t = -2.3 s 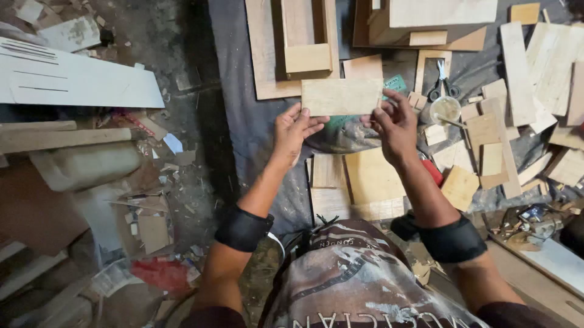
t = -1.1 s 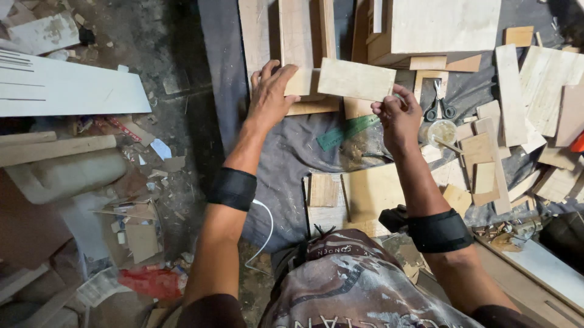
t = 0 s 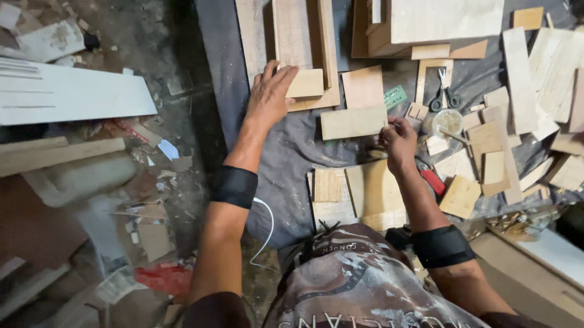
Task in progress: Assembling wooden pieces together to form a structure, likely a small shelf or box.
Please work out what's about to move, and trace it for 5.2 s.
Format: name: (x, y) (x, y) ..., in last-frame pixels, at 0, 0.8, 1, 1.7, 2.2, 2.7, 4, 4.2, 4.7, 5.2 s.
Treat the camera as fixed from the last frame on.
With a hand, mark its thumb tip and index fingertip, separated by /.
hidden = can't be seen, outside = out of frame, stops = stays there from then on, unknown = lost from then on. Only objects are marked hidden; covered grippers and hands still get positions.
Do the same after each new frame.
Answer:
small plywood cover piece: (302, 83) (304, 83) (302, 82) (301, 82) (296, 87) (300, 88) (376, 104) stops
long plywood side plank: (326, 41) (329, 39) (329, 37) (330, 36) (331, 39) (332, 40) (341, 43) stops
long plywood side plank: (275, 36) (280, 36) (278, 37) (285, 31) (284, 37) (285, 39) (286, 41) (286, 40) (286, 47) (284, 49)
left hand: (292, 103)/(296, 69) (286, 106)/(282, 70) (287, 106)/(282, 70) (293, 103)/(284, 64) (287, 106)/(288, 70) (285, 105)/(287, 71) (293, 100)/(290, 86) (290, 98)/(289, 89) stops
right hand: (386, 129)/(386, 118) (326, 104)/(324, 62) (328, 105)/(329, 60) (327, 95)/(319, 61) (318, 106)/(308, 76) (321, 106)/(313, 78) (388, 112)/(381, 116) (383, 116)/(388, 110) (322, 107)/(324, 95) (335, 105)/(331, 95)

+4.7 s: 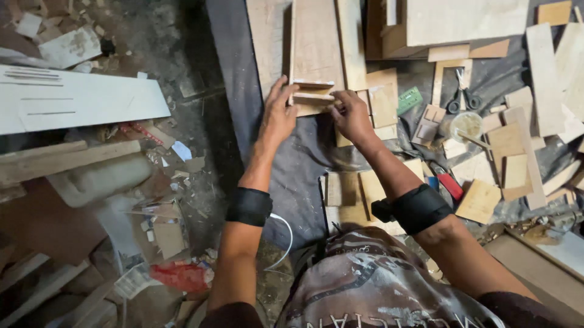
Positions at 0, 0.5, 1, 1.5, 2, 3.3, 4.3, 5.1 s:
long plywood side plank: (351, 46) (351, 46) (351, 46) (351, 46) (351, 46) (344, 33) (337, 38) (334, 38)
left hand: (295, 103)/(297, 91) (300, 105)/(293, 90) (299, 105)/(294, 91) (295, 105)/(291, 87) (297, 90)/(291, 74) (291, 90)/(288, 79) (294, 91)/(291, 84) (296, 92)/(292, 84)
right hand: (329, 107)/(332, 94) (343, 104)/(338, 95) (342, 103)/(338, 95) (349, 101)/(344, 90) (330, 83)/(328, 71) (342, 77)/(359, 68) (347, 92)/(345, 80) (339, 98)/(339, 76)

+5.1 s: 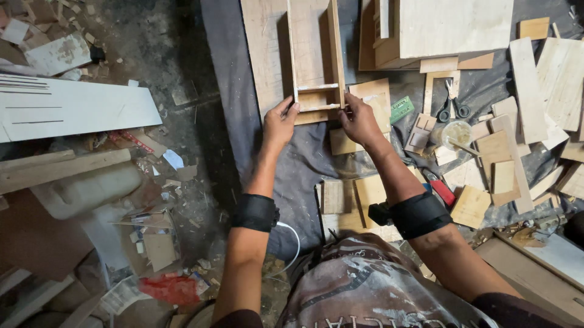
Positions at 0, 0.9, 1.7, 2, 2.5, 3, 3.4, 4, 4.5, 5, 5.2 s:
long plywood side plank: (336, 54) (336, 52) (333, 51) (334, 51) (334, 47) (337, 46) (345, 45) stops
left hand: (297, 105)/(293, 97) (299, 105)/(293, 98) (298, 104)/(294, 96) (293, 103)/(291, 96) (285, 105)/(283, 97) (295, 103)/(290, 92) (293, 99)/(289, 89) (295, 100)/(291, 90) (294, 115)/(287, 98) stops
right hand: (340, 112)/(341, 90) (344, 111)/(341, 94) (340, 110)/(339, 99) (340, 110)/(340, 95) (350, 92)/(348, 80) (351, 83)/(353, 76) (333, 86)/(330, 70) (329, 90)/(327, 82) (340, 107)/(337, 97) (334, 110)/(335, 103) (334, 110)/(334, 102)

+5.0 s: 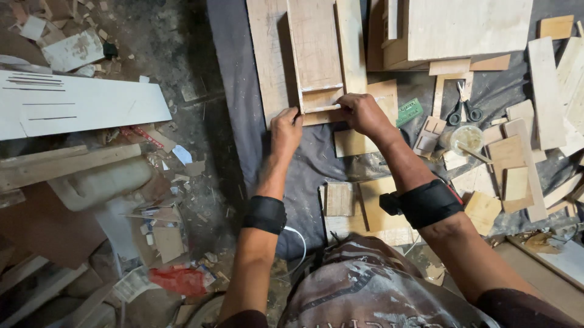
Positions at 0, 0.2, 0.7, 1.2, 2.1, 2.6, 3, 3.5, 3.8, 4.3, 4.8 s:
long plywood side plank: (351, 49) (351, 49) (351, 49) (351, 44) (338, 43) stops
long plywood side plank: (295, 56) (294, 55) (295, 48) (295, 48) (295, 48) (295, 48) (283, 35) stops
short plywood divider: (321, 87) (321, 87) (321, 87) (321, 87) (321, 87) (321, 87) (322, 73) stops
short plywood divider: (322, 108) (322, 108) (319, 96) stops
wooden glue spreader stick: (474, 153) (474, 153) (474, 153) (474, 153) (491, 149) (518, 148) (388, 106) (343, 84) (334, 91) (355, 91) (348, 90)
left hand: (301, 115)/(297, 107) (301, 115)/(297, 107) (294, 122)/(289, 110) (307, 143)/(302, 134) (463, 156)/(483, 119) (451, 148)/(476, 115) (331, 88)/(331, 74) (314, 76)/(315, 75) (317, 73)/(317, 75) stops
right hand: (340, 112)/(341, 106) (340, 112)/(340, 104) (372, 102)/(376, 94) (348, 91)/(371, 67) (492, 146)/(492, 147) (545, 171)/(548, 160) (397, 126)/(392, 120) (340, 100)/(342, 104) (329, 105)/(333, 110) (359, 101)/(358, 101) (359, 105)/(356, 98)

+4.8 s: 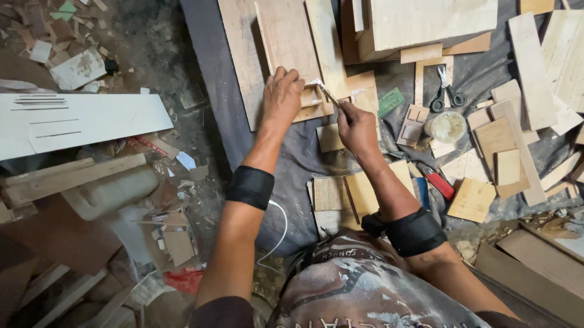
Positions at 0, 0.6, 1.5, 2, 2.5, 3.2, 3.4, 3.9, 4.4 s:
long plywood side plank: (265, 47) (264, 46) (265, 45) (271, 57) stops
wooden glue spreader stick: (331, 97) (339, 92) (352, 105) (341, 114) (327, 123) (326, 116) (337, 122) (329, 117) (340, 115)
left hand: (302, 84)/(301, 85) (301, 83)/(300, 85) (297, 85)/(301, 85) (309, 112)/(306, 102) (299, 107)/(303, 105) stops
right hand: (342, 110)/(340, 104) (354, 108)/(353, 97) (355, 120)/(355, 110) (351, 127)/(351, 121) (329, 141)/(329, 133) (327, 141)/(329, 129) (346, 145)/(347, 134) (333, 137)/(333, 129) (352, 131)/(353, 124)

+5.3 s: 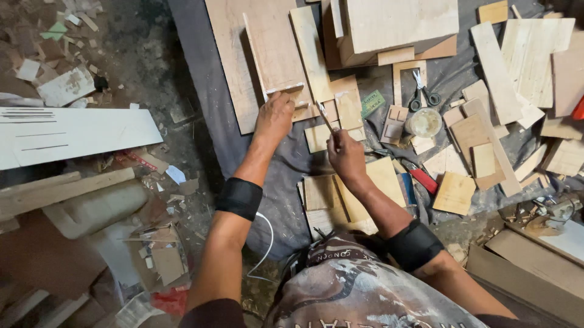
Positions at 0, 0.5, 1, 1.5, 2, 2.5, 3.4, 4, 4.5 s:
long plywood side plank: (312, 55) (312, 55) (312, 55) (312, 55) (312, 55) (312, 55) (303, 55) (295, 57) (295, 57)
wooden glue spreader stick: (326, 119) (323, 118) (385, 117) (436, 124) (451, 122) (442, 130) stops
left hand: (285, 109)/(289, 109) (288, 108)/(290, 109) (293, 108)/(292, 106) (299, 111)/(297, 96) (297, 111)/(295, 98) (254, 112)/(249, 103) (270, 125)/(263, 115) (274, 126)/(265, 113) (276, 125)/(271, 117)
right hand: (330, 137)/(334, 136) (329, 130)/(332, 129) (405, 127)/(402, 124) (459, 126)/(457, 126) (476, 124)/(473, 124) (384, 104)/(389, 97) (321, 98)/(328, 86) (316, 112)/(312, 91) (317, 113)/(311, 93)

